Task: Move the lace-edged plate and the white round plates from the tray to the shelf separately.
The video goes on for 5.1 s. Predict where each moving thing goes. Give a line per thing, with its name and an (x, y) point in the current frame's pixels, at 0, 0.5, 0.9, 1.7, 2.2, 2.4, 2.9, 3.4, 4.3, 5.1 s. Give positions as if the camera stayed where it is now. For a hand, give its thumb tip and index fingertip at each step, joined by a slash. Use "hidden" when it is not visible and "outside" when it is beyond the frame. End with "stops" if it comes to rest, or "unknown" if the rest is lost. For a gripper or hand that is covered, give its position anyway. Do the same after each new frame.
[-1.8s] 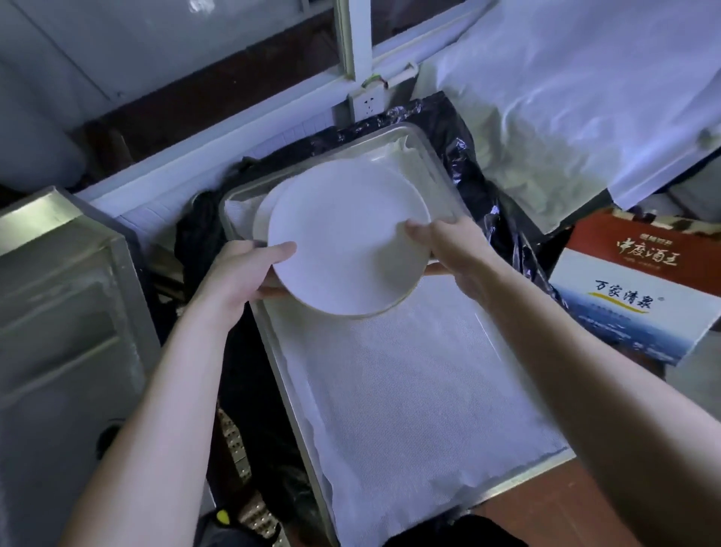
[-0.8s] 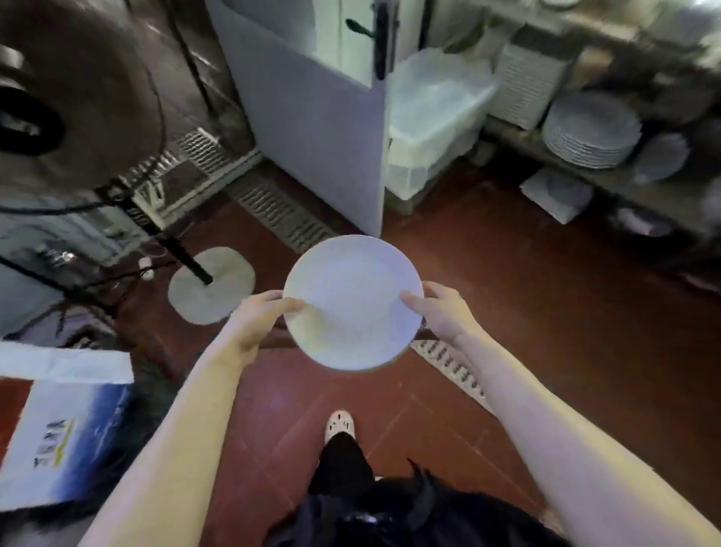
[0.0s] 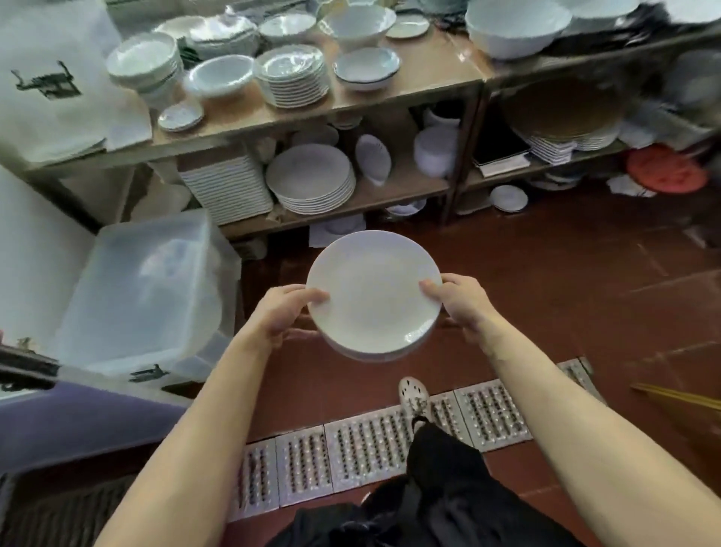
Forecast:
stack of white round plates: (374, 294) (391, 142) (422, 78) (434, 71) (430, 69) (430, 69) (426, 54) stops
left hand: (326, 297)/(327, 294) (358, 134)/(359, 136) (395, 72)/(396, 75) (415, 62)/(412, 69) (411, 59)/(412, 62) (411, 59)/(410, 60) (498, 81)/(508, 83) (635, 269)/(654, 286) outside unknown
right hand: (422, 285)/(420, 286) (424, 133)/(424, 138) (450, 66)/(451, 78) (458, 65)/(463, 79) (452, 67)/(465, 77) (450, 64)/(463, 78) (507, 134)/(519, 145) (565, 330)/(590, 376) outside unknown

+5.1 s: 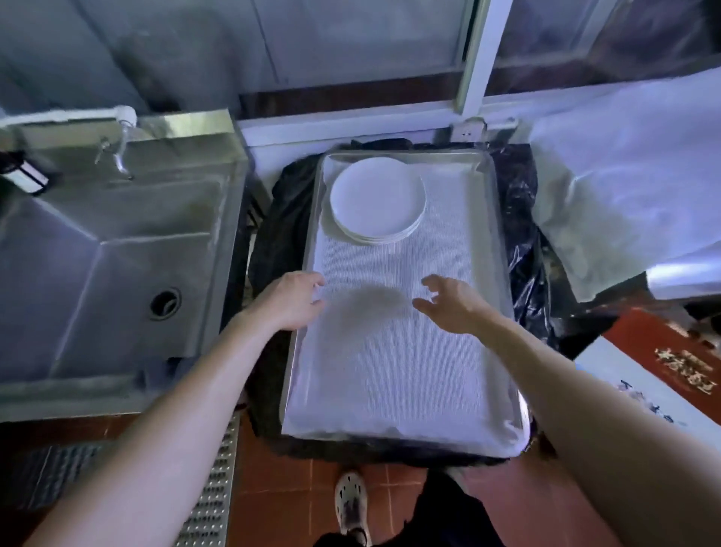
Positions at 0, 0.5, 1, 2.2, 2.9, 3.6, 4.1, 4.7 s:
stack of white round plates: (377, 200) (377, 197) (355, 231) hidden hidden hidden hidden hidden
left hand: (326, 300)/(324, 280) (349, 220)/(339, 227) (324, 266)/(317, 264) unknown
right hand: (413, 299)/(425, 280) (411, 187)/(420, 201) (396, 220)/(405, 226) outside unknown

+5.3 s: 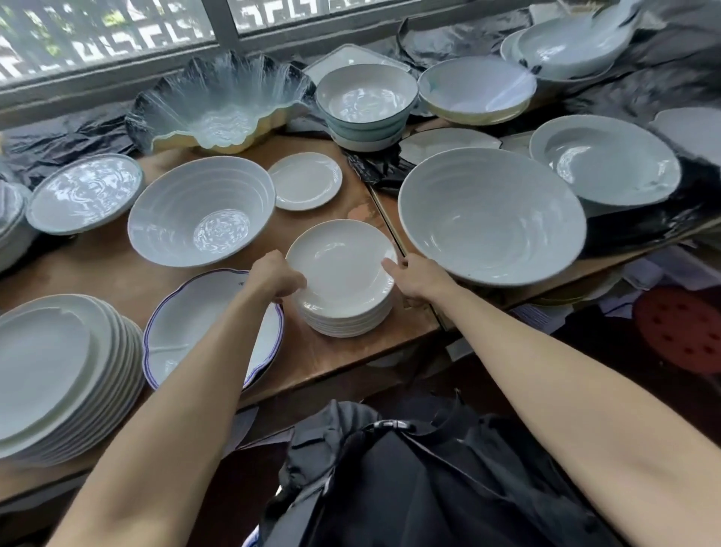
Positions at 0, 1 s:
left hand: (301, 287)/(287, 279) (330, 243)/(334, 231)
right hand: (384, 257)/(405, 260) (386, 276)/(401, 279)

